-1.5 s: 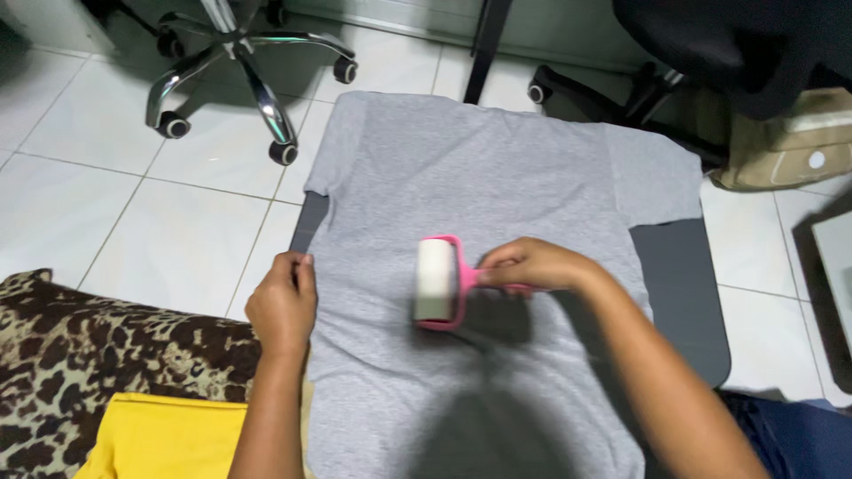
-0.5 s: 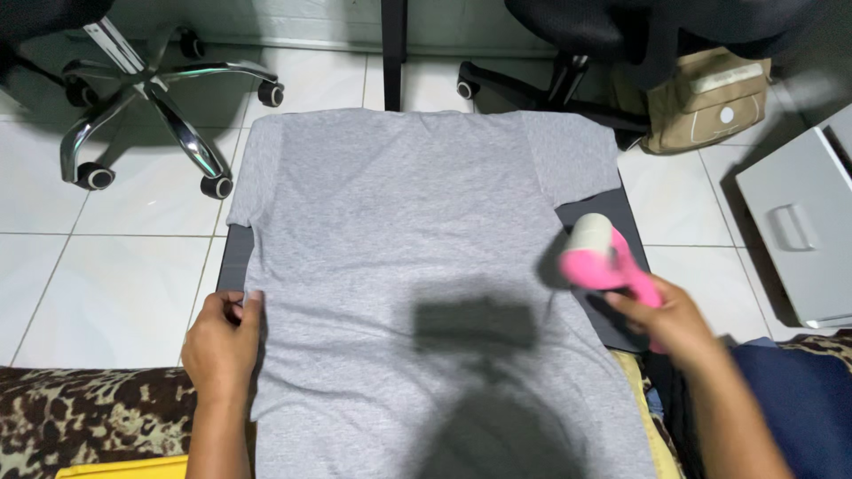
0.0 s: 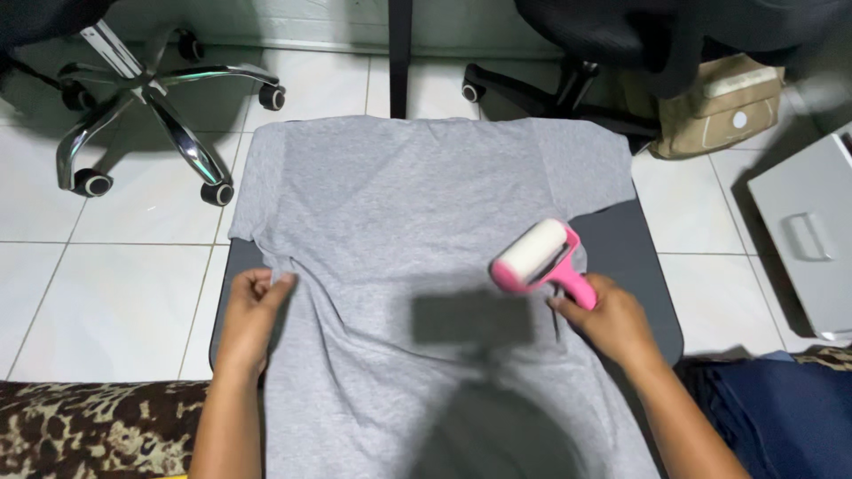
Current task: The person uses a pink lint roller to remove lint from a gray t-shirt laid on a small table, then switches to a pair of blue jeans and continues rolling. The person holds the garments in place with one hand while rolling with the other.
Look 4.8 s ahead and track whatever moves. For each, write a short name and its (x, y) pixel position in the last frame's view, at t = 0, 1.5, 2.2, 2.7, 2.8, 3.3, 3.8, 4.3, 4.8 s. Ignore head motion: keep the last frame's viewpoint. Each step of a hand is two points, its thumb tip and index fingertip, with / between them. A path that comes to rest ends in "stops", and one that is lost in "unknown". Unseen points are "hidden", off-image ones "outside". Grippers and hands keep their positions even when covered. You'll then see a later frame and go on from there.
pink lint roller: (546, 263) (517, 271) (309, 299) (359, 299) (400, 296) (575, 287) (569, 254) (367, 292) (317, 294)
gray t-shirt: (433, 286) (427, 230) (429, 227) (424, 229) (425, 229) (432, 234) (433, 234) (416, 224) (423, 221)
left hand: (289, 278)/(275, 273) (288, 299)/(253, 296) (258, 317)/(248, 307) (253, 322)/(242, 317) (251, 325)/(240, 320) (249, 332)/(239, 329) (245, 328)/(237, 325) (259, 341)/(209, 323) (264, 347)/(224, 316)
right hand: (557, 302)/(574, 294) (539, 306)/(547, 292) (336, 291)/(345, 297) (382, 292)/(399, 300) (428, 288)/(439, 298) (609, 283)/(616, 296) (608, 260)/(608, 257) (395, 286)/(381, 279) (331, 291)/(325, 283)

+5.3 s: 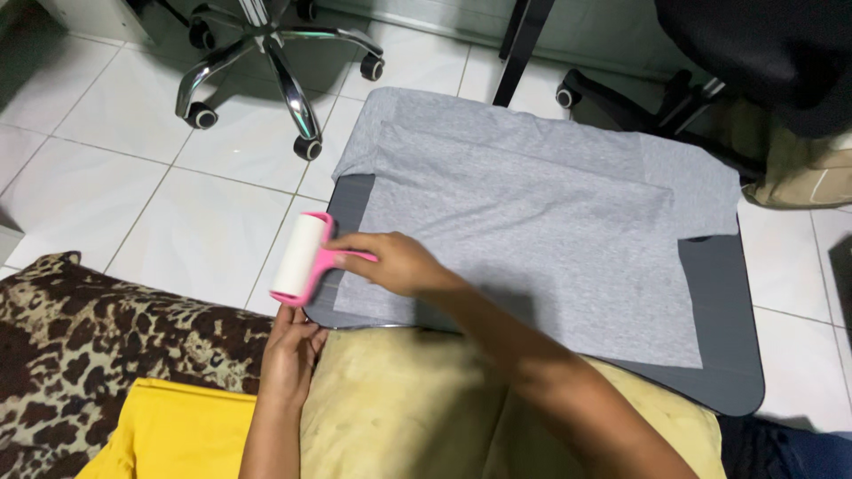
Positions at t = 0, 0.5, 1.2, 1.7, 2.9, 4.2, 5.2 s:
pink lint roller: (315, 259) (410, 266) (362, 257) (354, 256) (443, 287) (638, 313) (461, 303)
gray t-shirt: (524, 222) (517, 224) (519, 225) (516, 223) (513, 233) stops
left hand: (313, 321)/(306, 284) (334, 302)/(302, 273) (331, 312)/(306, 274) (330, 312)/(304, 273) (353, 258)/(331, 259) (338, 259)/(321, 267) (346, 237)/(330, 245)
right hand: (330, 263)/(318, 244) (432, 270)/(422, 259) (383, 261)/(377, 249) (377, 262)/(367, 249) (467, 287)/(450, 274) (678, 318)/(657, 306) (492, 312)/(475, 293)

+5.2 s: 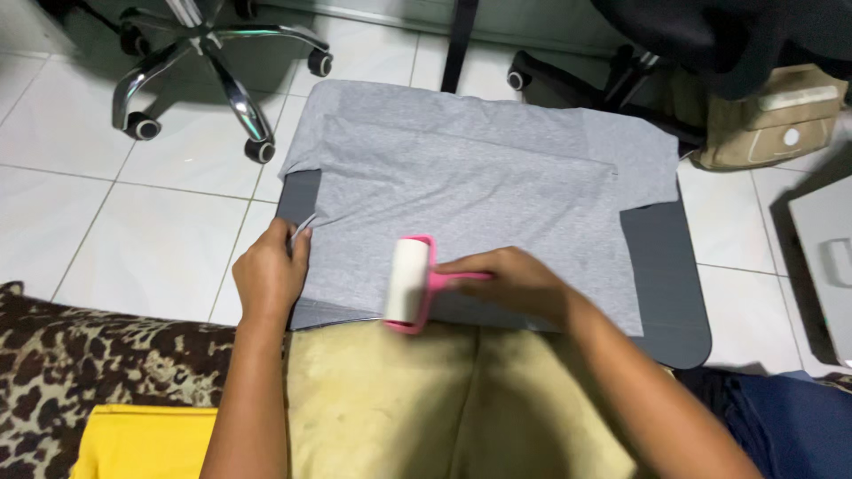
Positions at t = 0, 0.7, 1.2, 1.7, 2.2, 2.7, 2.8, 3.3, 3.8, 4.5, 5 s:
pink lint roller: (425, 283) (366, 277) (419, 284) (520, 291) (581, 297) (683, 299) (630, 250) (421, 239) (365, 224) (363, 222) (462, 235)
left hand: (305, 229)/(290, 239) (303, 228)/(288, 238) (298, 227)/(285, 238) (294, 225)/(280, 236) (291, 228)/(277, 239) (295, 229)/(280, 238) (299, 233)/(283, 245) (289, 239)/(277, 253) (290, 237)/(281, 251) (285, 239)/(278, 249) (281, 239)/(275, 251)
right hand: (456, 289)/(439, 273) (383, 284)/(375, 265) (452, 285)/(435, 271) (553, 294)/(529, 279) (618, 301)/(598, 286) (715, 297)/(705, 296) (663, 258)/(652, 246) (441, 247)/(432, 232) (385, 230)/(380, 211) (386, 226)/(371, 212) (488, 238)/(468, 225)

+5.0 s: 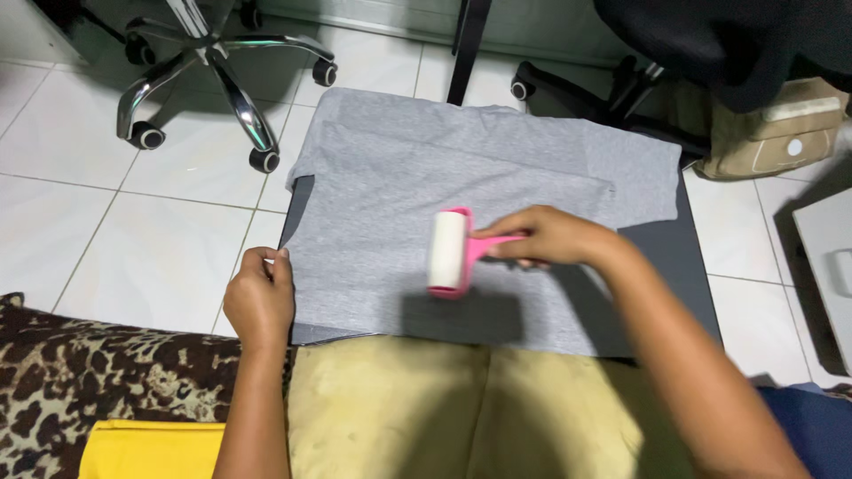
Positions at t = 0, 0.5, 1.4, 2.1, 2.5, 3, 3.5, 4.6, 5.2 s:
pink lint roller: (465, 250) (505, 255) (630, 280) (677, 319) (495, 303) (368, 258) (371, 257) (341, 273) (460, 278)
gray t-shirt: (466, 226) (465, 226) (462, 234) (491, 260) (491, 255) stops
left hand: (282, 252)/(275, 263) (281, 251)/(274, 261) (282, 260)/(270, 269) (322, 322)/(300, 318) (317, 317)/(303, 329) (315, 318)/(306, 327) (316, 321)/(307, 330) (314, 339)/(281, 313) (311, 339)/(311, 313)
right hand: (491, 253)/(471, 239) (535, 258)/(515, 244) (634, 317)/(635, 314) (688, 361)/(697, 354) (527, 342)/(530, 290) (392, 284)/(374, 254) (395, 281)/(378, 253) (363, 287)/(346, 270) (492, 305)/(473, 276)

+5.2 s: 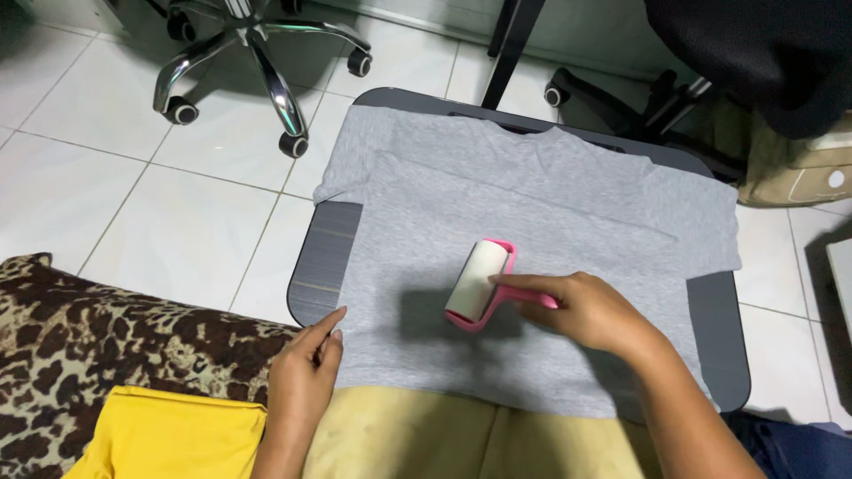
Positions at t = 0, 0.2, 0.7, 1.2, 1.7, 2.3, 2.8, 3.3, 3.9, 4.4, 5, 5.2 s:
pink lint roller: (491, 287) (441, 263) (458, 281) (533, 314) (463, 238) (444, 211) (503, 293) (490, 262) (497, 274) (512, 292) (555, 285) (538, 238)
gray t-shirt: (523, 261) (523, 263) (518, 267) (517, 274) (514, 271) (515, 272) (513, 271) (514, 272) (510, 270) stops
left hand: (339, 334)/(340, 308) (338, 338)/(339, 310) (333, 340)/(332, 314) (364, 246)/(339, 238) (357, 231)/(341, 236) (358, 236)/(343, 248) stops
right hand: (522, 318)/(505, 286) (455, 288)/(436, 255) (485, 305)/(465, 274) (557, 362)/(545, 316) (472, 275)/(474, 244) (449, 238)/(452, 204) (523, 338)/(524, 298) (500, 295)/(504, 260) (508, 312)/(514, 275) (530, 335)/(533, 295) (567, 332)/(572, 297) (545, 270)/(551, 239)

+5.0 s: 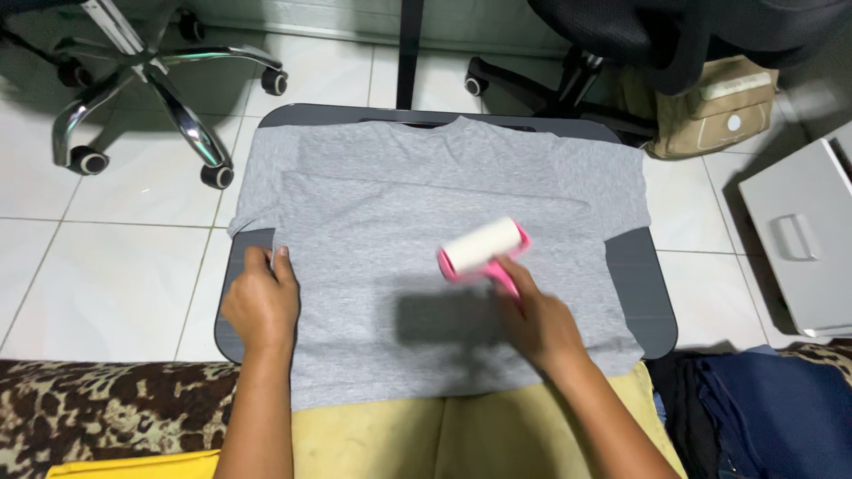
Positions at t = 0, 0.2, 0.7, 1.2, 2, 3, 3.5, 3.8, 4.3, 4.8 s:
pink lint roller: (487, 258) (461, 216) (475, 236) (526, 294) (518, 230) (588, 333) (593, 284) (572, 226) (584, 257) (634, 340)
gray t-shirt: (442, 257) (442, 258) (441, 260) (438, 259) (436, 261) (436, 260) (435, 261) (423, 243) stops
right hand: (504, 301)/(506, 267) (472, 246)/(475, 215) (483, 265)/(486, 231) (543, 335)/(540, 290) (527, 259)/(530, 229) (601, 371)/(608, 331) (599, 316)/(607, 283) (577, 252)/(588, 223) (588, 290)/(599, 259) (655, 385)/(659, 348)

